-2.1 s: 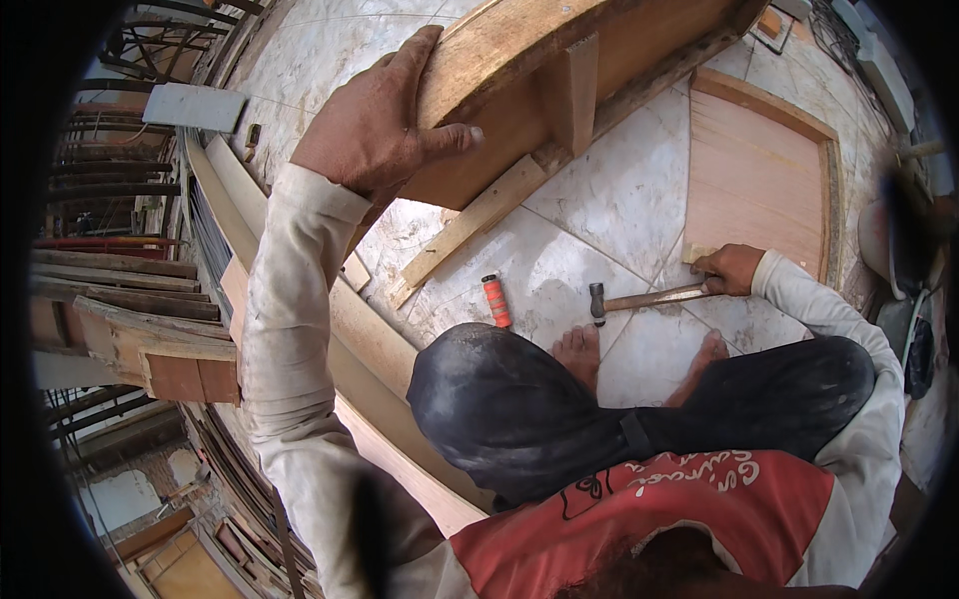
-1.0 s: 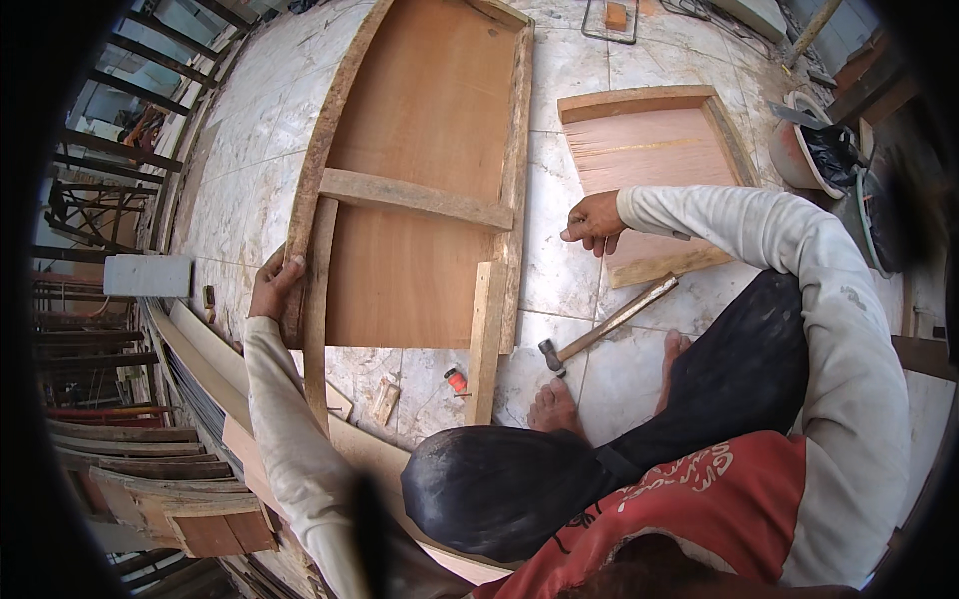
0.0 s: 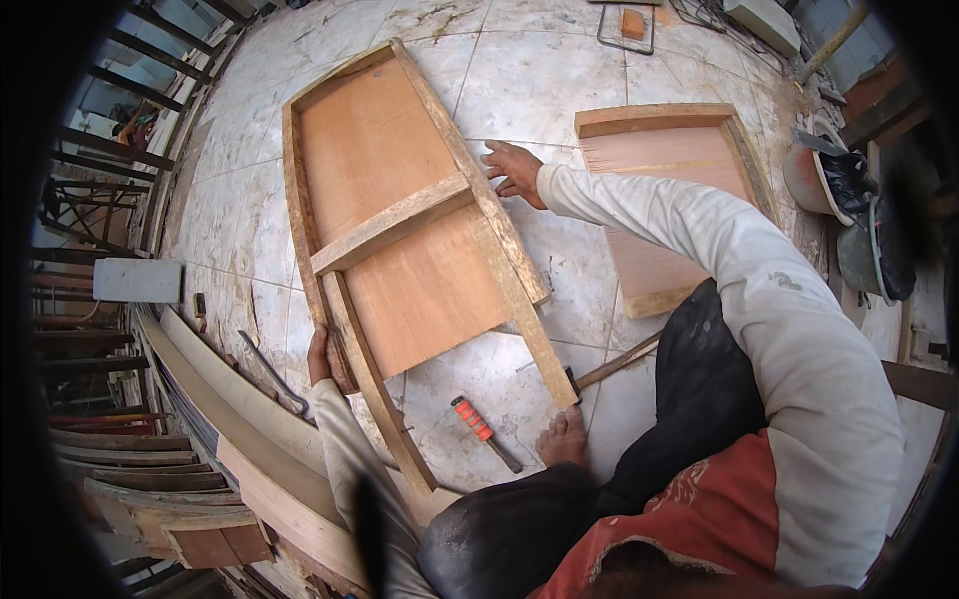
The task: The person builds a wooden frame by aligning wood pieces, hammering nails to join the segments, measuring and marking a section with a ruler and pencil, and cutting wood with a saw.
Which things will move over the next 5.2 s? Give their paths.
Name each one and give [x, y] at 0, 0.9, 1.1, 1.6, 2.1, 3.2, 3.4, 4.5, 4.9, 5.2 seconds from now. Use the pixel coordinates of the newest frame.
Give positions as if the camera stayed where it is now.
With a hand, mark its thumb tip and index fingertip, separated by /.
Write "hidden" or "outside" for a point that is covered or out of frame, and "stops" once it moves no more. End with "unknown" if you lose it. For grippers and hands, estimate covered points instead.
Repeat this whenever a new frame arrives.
long wooden frame panel with crossbar: [393, 217] [451, 178] [447, 181] [430, 223] [434, 219] [456, 228] [455, 229] [475, 210] [487, 215] [474, 211]
left hand: [319, 325]/[335, 319] [428, 266]/[443, 253] [418, 282]/[435, 265] [448, 327]/[459, 305] [488, 306]/[498, 292] [528, 313]/[535, 303] [528, 312]/[533, 305] [460, 272]/[438, 267] [479, 283]/[463, 277] [463, 284]/[446, 282]
right hand: [482, 157]/[485, 152] [663, 182]/[640, 149] [669, 189]/[640, 159] [624, 153]/[597, 136] [615, 120]/[594, 107] [633, 116]/[611, 104] [635, 116]/[612, 103] [684, 298]/[679, 264] [707, 269]/[701, 236] [695, 279]/[692, 245]

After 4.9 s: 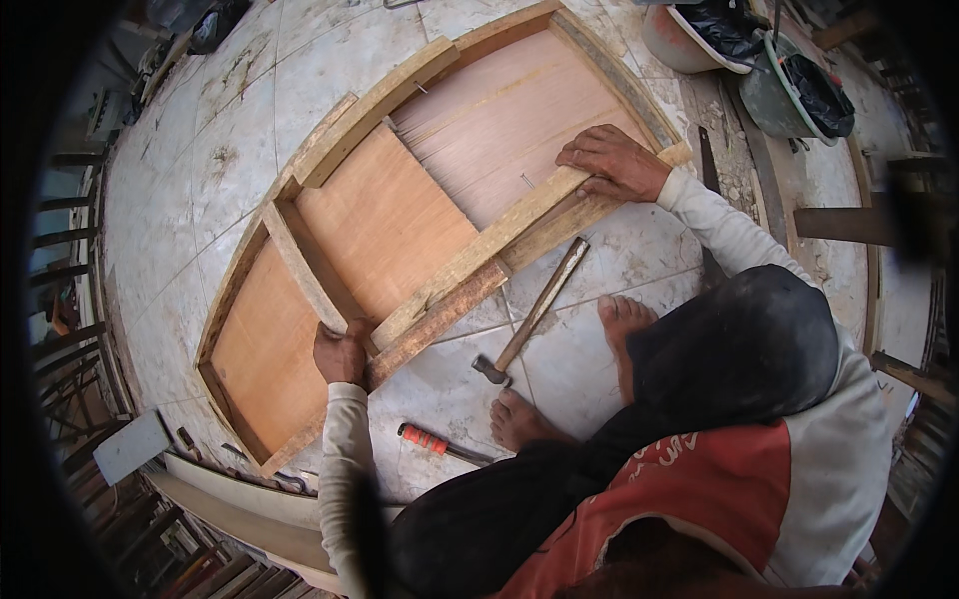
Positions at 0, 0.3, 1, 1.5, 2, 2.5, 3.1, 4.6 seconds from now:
long wooden frame panel with crossbar: [312, 270] [300, 272] [305, 259] [311, 260] [294, 276] [290, 280] [305, 284] [297, 283]
short three-sided wooden frame panel: [521, 127] [521, 127] [521, 127] [517, 136] [504, 152] [500, 159] [500, 147] [494, 138]
ball-peen hammer with wooden handle: [532, 316] [532, 316] [532, 316] [532, 316] [532, 316] [537, 319] [574, 306] [599, 47]
left hand: [359, 319]/[347, 317] [347, 326]/[336, 329] [354, 300]/[337, 308] [357, 295]/[340, 306] [330, 320]/[316, 324] [372, 305]/[331, 274] [516, 276]/[471, 247] [515, 281]/[480, 250]
right hand: [585, 191]/[560, 160] [575, 209]/[553, 174] [563, 215]/[553, 184] [596, 104]/[611, 70] [594, 99]/[609, 87] [573, 294]/[555, 281] [606, 303]/[605, 299] [572, 29]/[576, 42]

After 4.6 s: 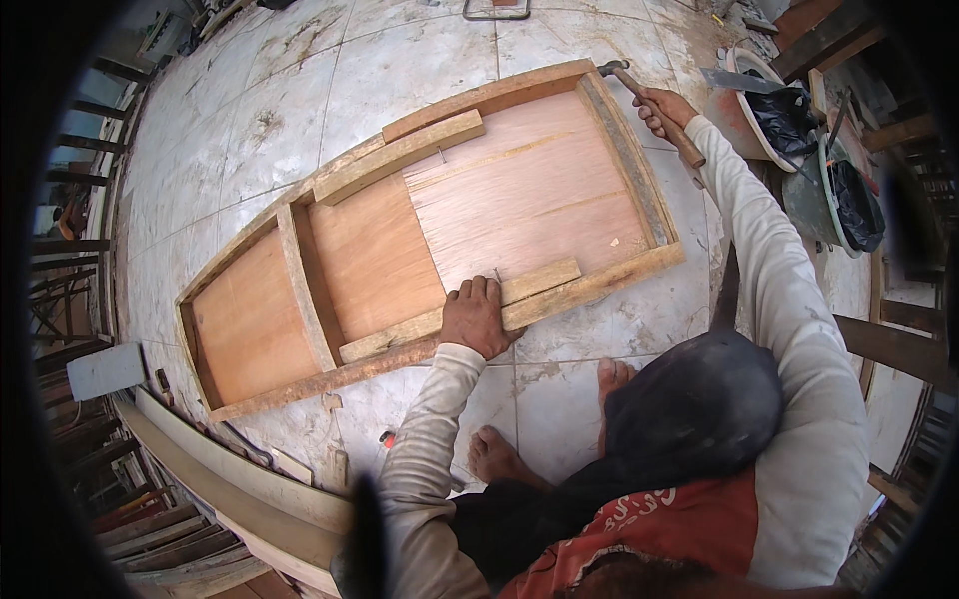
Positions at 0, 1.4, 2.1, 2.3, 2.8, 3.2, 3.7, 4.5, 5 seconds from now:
long wooden frame panel with crossbar: [309, 285] [308, 298] [316, 279] [314, 285] [295, 282] [242, 311] [236, 357] [270, 350] [287, 320]
short three-sided wooden frame panel: [532, 187] [523, 201] [535, 196] [531, 198] [525, 194] [476, 135] [490, 139] [499, 144] [469, 173]
ball-peen hammer with wooden handle: [656, 114] [616, 342] stops
left hand: [518, 329]/[492, 292] [415, 356]/[380, 316] [306, 257]/[276, 265] [318, 248]/[302, 257] [297, 259]/[289, 263] [237, 298]/[221, 303] [255, 352]/[225, 363] [357, 242]/[270, 174] [325, 227]/[249, 135]
right hand: [634, 88]/[635, 102] [649, 354]/[636, 332] [598, 124]/[636, 103] [595, 122]/[620, 115] [607, 115]/[623, 98] [616, 42]/[631, 28] [647, 73]/[663, 52] [636, 86]/[656, 62] [634, 384]/[625, 360]

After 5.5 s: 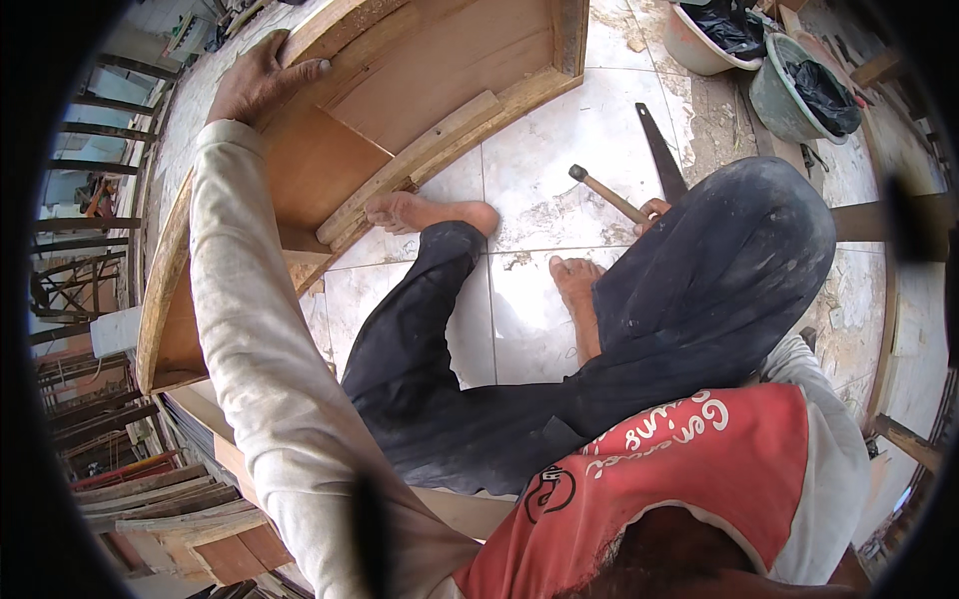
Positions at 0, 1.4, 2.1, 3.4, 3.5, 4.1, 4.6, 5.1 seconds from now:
long wooden frame panel with crossbar: [292, 202] [285, 210] [286, 200] [302, 183] [296, 189] [289, 204] [290, 200] [210, 257]
short three-sided wooden frame panel: [450, 63] [445, 40] [462, 36] [440, 48] [442, 47] [413, 69] [400, 95] [381, 91]
ball-peen hammer with wooden handle: [614, 199] [630, 83] [635, 87] [704, 28] [668, 57] [618, 57] [569, 132] [500, 220]
left hand: [325, 70]/[286, 35] [319, 79]/[272, 51] [313, 77]/[272, 47] [322, 65]/[283, 34] [321, 66]/[280, 33] [315, 56]/[290, 36] [307, 67]/[272, 54] [308, 64]/[268, 46]
right hand: [592, 256]/[586, 238] [637, 99]/[642, 105] [634, 105]/[637, 112] [735, 93]/[730, 66] [690, 91]/[682, 77] [653, 81]/[645, 69] [635, 187]/[620, 156] [568, 226]/[533, 206]

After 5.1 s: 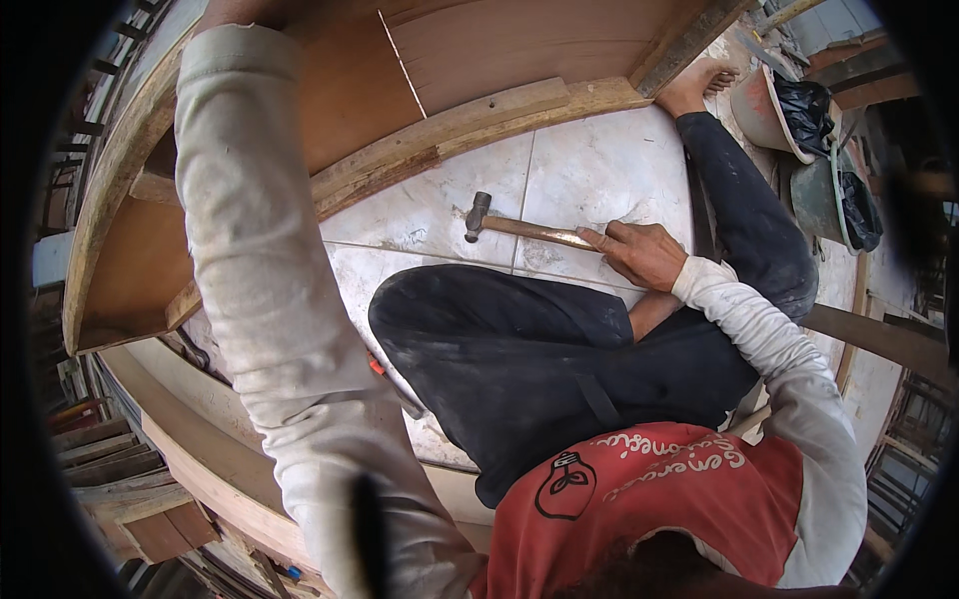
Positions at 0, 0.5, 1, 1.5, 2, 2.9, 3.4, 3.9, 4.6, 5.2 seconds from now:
long wooden frame panel with crossbar: [165, 202] [148, 210] [206, 156] [254, 123] [290, 103] [281, 101] [286, 123] stops
short three-sided wooden frame panel: [532, 42] [513, 49] [515, 51] [516, 52] [494, 30] [493, 45] [500, 56] [510, 50] [505, 29] [499, 29]
right hand: [611, 260]/[583, 229] [537, 119]/[524, 85] [591, 198]/[581, 172] [524, 143]/[516, 84] [505, 130]/[508, 76] [504, 127]/[505, 72] [509, 130]/[505, 80] [767, 342]/[773, 329] [758, 338]/[764, 329] [653, 60]/[664, 40]

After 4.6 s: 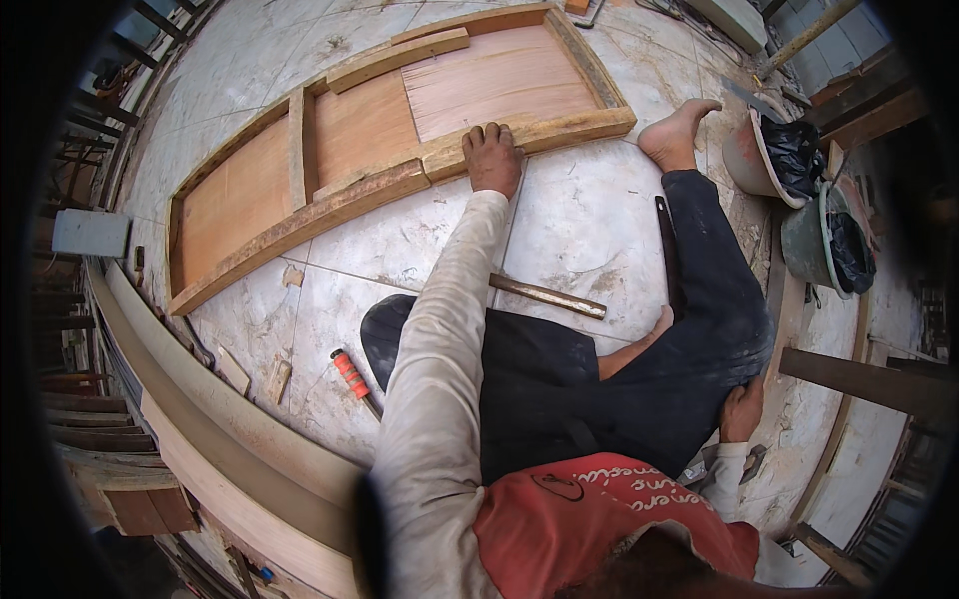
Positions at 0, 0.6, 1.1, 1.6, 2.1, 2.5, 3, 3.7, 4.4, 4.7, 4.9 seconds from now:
long wooden frame panel with crossbar: [303, 153] [302, 152] [301, 157] [297, 161] [282, 177] [287, 185] stops
short three-sided wooden frame panel: [502, 82] [496, 82] [501, 86] [519, 88] [563, 92] [628, 112] [606, 90] [569, 88] [634, 118] [637, 123] [648, 131]
left hand: [519, 150]/[506, 131] [420, 197]/[394, 156] [415, 199]/[398, 156] [404, 207]/[390, 163] [373, 243]/[362, 192] [449, 211]/[438, 188] [513, 70]/[488, 82] [653, 66]/outside [733, 104]/[741, 24] [737, 110]/[748, 42] [733, 143]/[759, 70]
right hand: [739, 387]/[747, 378] [634, 113]/[648, 90] [603, 92]/[616, 73] [621, 93]/[634, 77] [671, 100]/[684, 80] [740, 138]/[752, 123] [697, 162]/[712, 145] [512, 328]/[487, 292] [711, 403]/[704, 387] [733, 389]/[728, 376] [758, 314]/[749, 294]

